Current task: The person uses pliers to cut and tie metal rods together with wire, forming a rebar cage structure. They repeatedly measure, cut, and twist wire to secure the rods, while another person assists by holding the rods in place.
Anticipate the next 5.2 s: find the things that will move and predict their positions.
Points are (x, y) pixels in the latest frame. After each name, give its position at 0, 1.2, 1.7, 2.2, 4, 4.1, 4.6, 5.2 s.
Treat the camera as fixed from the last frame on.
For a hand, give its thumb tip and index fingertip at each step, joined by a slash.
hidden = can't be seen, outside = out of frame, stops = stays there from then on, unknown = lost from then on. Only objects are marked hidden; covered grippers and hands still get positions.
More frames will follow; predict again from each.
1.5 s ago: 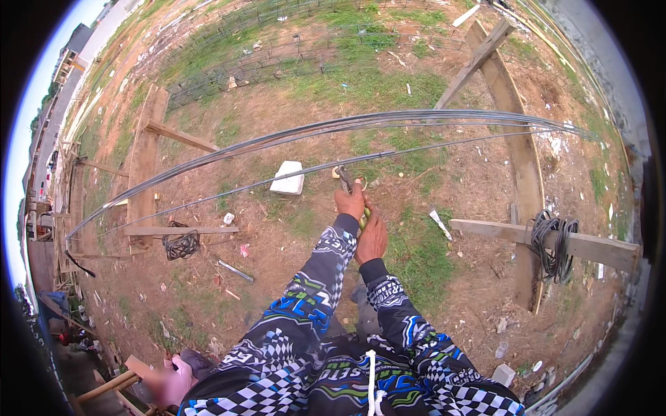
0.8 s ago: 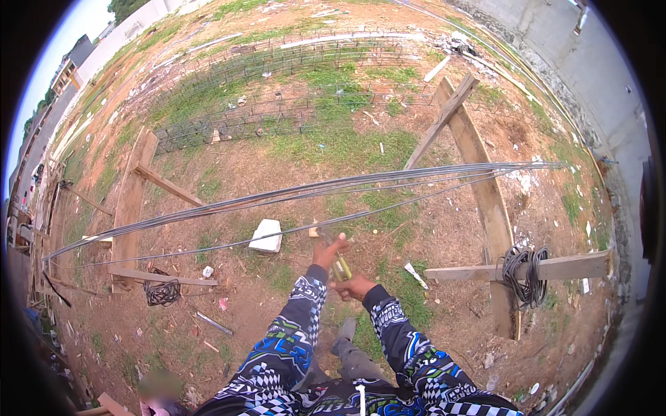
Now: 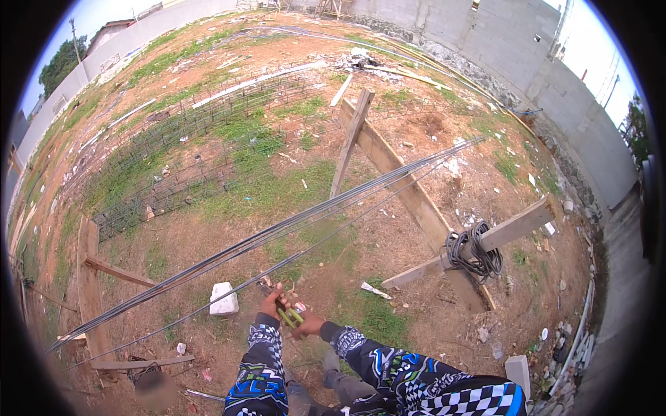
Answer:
pliers with yellow-green handles: (284, 307) (287, 324) (304, 317) (281, 306) (438, 223) stops
long spliced steel rod: (262, 276) (262, 276) (261, 291) (270, 289) (302, 268) (294, 270) (265, 263) (288, 247)
left hand: (277, 284)/(280, 295) (264, 305)/(263, 307) (259, 297)/(251, 293) (256, 294)/(252, 297) (164, 331)/(171, 329) (203, 303)/(215, 303) (212, 282)/(218, 282) (230, 274)/(236, 274)
right hand: (292, 336)/(290, 325) (294, 337)/(289, 331) (316, 334)/(320, 323) (302, 294)/(303, 289) (389, 202)/(388, 205) (396, 205)/(391, 210) (401, 195)/(395, 202) (397, 192)/(392, 200)

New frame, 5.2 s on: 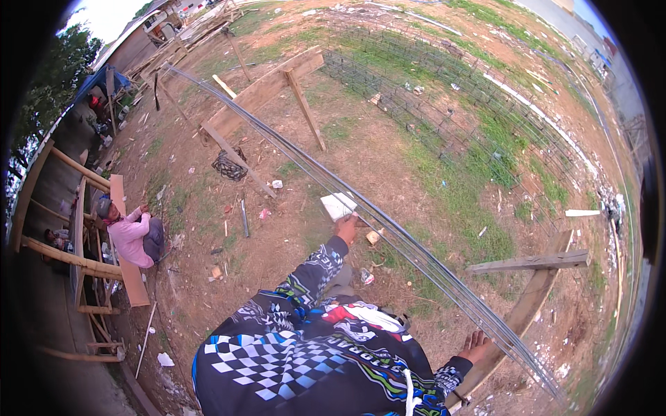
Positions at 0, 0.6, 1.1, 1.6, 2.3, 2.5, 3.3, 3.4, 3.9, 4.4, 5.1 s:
long spliced steel rod: (401, 254) (438, 283) (432, 275) (420, 273) (412, 266) (382, 237) (352, 215) (352, 215) hidden hidden hidden
bundle of long steel rods: (395, 229) (395, 229) (395, 229) (395, 229) (395, 253) (386, 222) (364, 204) (345, 196) (159, 101) stops
left hand: (350, 212)/(354, 217) (339, 195)/(340, 201) (322, 178)/(327, 185) (309, 187)/(312, 182) (322, 191)/(326, 198) (349, 192)/(350, 201) (293, 219)/(309, 230) (272, 239)/(287, 247) (216, 250)/(232, 243) (184, 259)/(187, 263) (203, 224)/(219, 223)
right hand: (493, 336)/(486, 332) (490, 327)/(485, 325) (482, 314)/(475, 314) (477, 312)/(470, 312) (485, 301)/(485, 309) (453, 280)/(463, 279) (425, 256)/(434, 248) (415, 248)/(423, 242) (264, 266)/(265, 258) (224, 239)/(238, 237) (210, 143)/(215, 148)

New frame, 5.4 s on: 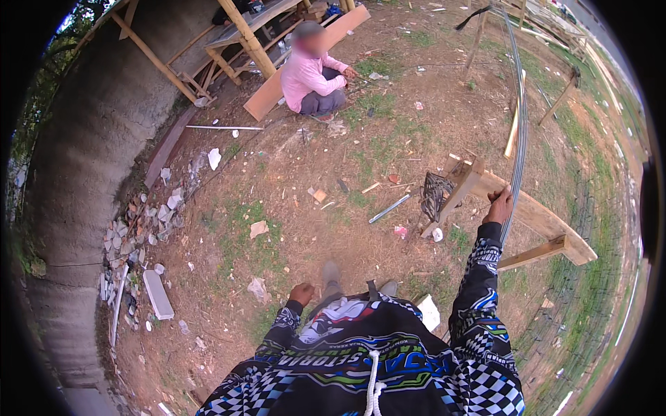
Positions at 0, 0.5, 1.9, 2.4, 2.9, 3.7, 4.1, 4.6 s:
bundle of long steel rods: (516, 182) (516, 182) (516, 182) (516, 182) (516, 182) (514, 199) (480, 173) (480, 173)
left hand: (314, 285)/(313, 288) (309, 329)/(304, 323) (310, 315)/(308, 313) (304, 301)/(310, 301) (161, 410)/outside (314, 297)/(312, 295) (311, 249)/(312, 251) (294, 207)/(294, 212)
right hand: (509, 186)/(500, 191) (493, 176)/(496, 184) (492, 183)/(493, 174) (494, 177)/(493, 174) (493, 185)/(499, 166) (485, 244)/(493, 242) (468, 229)/(471, 230) (364, 267)/(370, 270)

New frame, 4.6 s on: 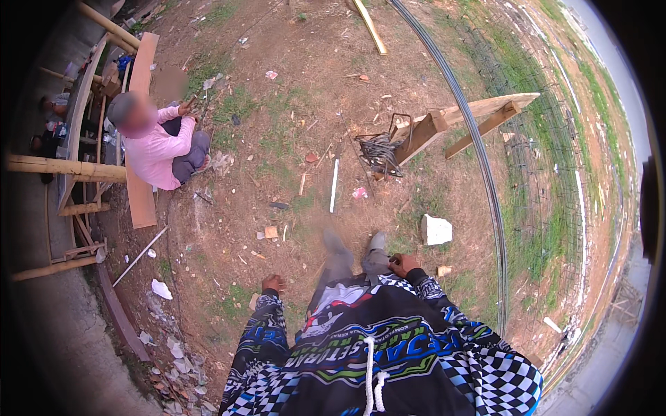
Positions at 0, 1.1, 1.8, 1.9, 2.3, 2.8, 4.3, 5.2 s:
metal rebar bending tool: (334, 184) (334, 184) (343, 170) (343, 171) (372, 159) (483, 131) (388, 3) hidden
left hand: (278, 274)/(281, 275) (285, 242)/(304, 245) (285, 246)/(303, 248) (292, 247)/(307, 250) (355, 218)/(337, 182) (344, 210)/(292, 162) (280, 243)/(280, 243) (249, 63)/(249, 67)
right hand: (389, 266)/(392, 261) (339, 209)/(343, 209) (339, 190)/(345, 191) (339, 190)/(345, 191) (362, 206)/(367, 192) (425, 136)/(437, 96) outside/(378, 1) (345, 111)/(350, 121)

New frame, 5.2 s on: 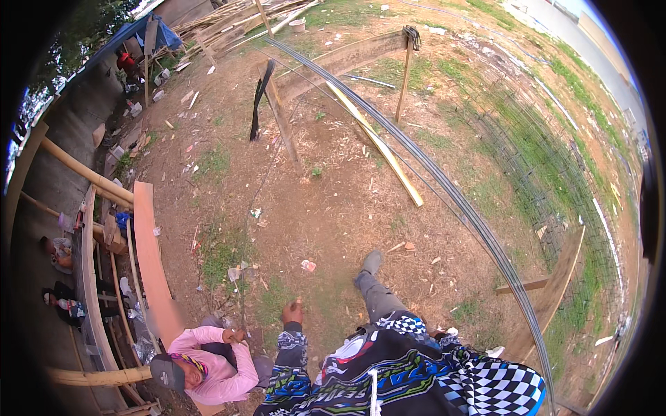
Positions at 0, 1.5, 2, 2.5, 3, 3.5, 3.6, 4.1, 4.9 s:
long spliced steel rod: hidden (444, 245) (456, 263) (459, 283) (460, 282) (486, 312) (484, 307) (483, 311) (489, 307)
metal rebar bending tool: hidden hidden (402, 305) (451, 358) (463, 364) (462, 366) (454, 369) (444, 361) (449, 356)
left hand: (298, 300)/(298, 299) (368, 153)/(371, 156) (364, 139)/(365, 140) (358, 144)/(361, 146) (359, 138)/(355, 140) (362, 137)/(356, 139) (363, 137)/(356, 138) (364, 137)/(358, 138) (415, 200)/(407, 197)
right hand: (417, 330)/(423, 335) (288, 231)/(283, 239) (374, 298)/(363, 295) (441, 357)/(410, 372) (459, 363)/(432, 383) (463, 361)/(439, 382) (451, 368)/(426, 385) (424, 369)/(399, 386) (433, 360)/(411, 376)

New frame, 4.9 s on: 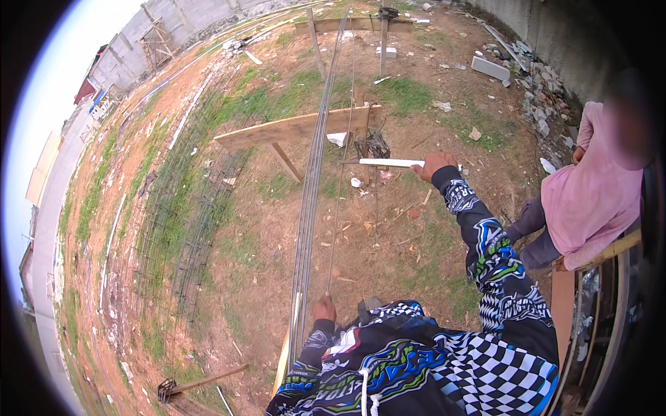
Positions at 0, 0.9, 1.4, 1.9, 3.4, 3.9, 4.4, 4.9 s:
long spliced steel rod: (342, 172) (349, 164) (353, 168) (345, 185) (332, 179) hidden hidden hidden
bundle of long steel rods: (312, 177) (312, 177) (312, 177) (312, 177) (312, 177) (309, 201) (315, 211) (312, 212)
metal rebar bending tool: (401, 162) (404, 136) (405, 122) (398, 139) (425, 248) (398, 322) (403, 333) (409, 334)
left hand: (328, 292)/(327, 302) (333, 300)/(332, 311) (337, 302)/(338, 318) (338, 303)/(339, 315) (313, 308)/(316, 316) (307, 346)/(291, 339) (308, 344)/(310, 340) (307, 341)/(312, 341)
right hand: (414, 168)/(431, 169) (421, 141)/(437, 137) (426, 122)/(437, 111) (418, 145)/(433, 136) (423, 268)/(429, 271) (398, 333)/(407, 330) (406, 342)/(414, 338) (408, 344)/(416, 342)

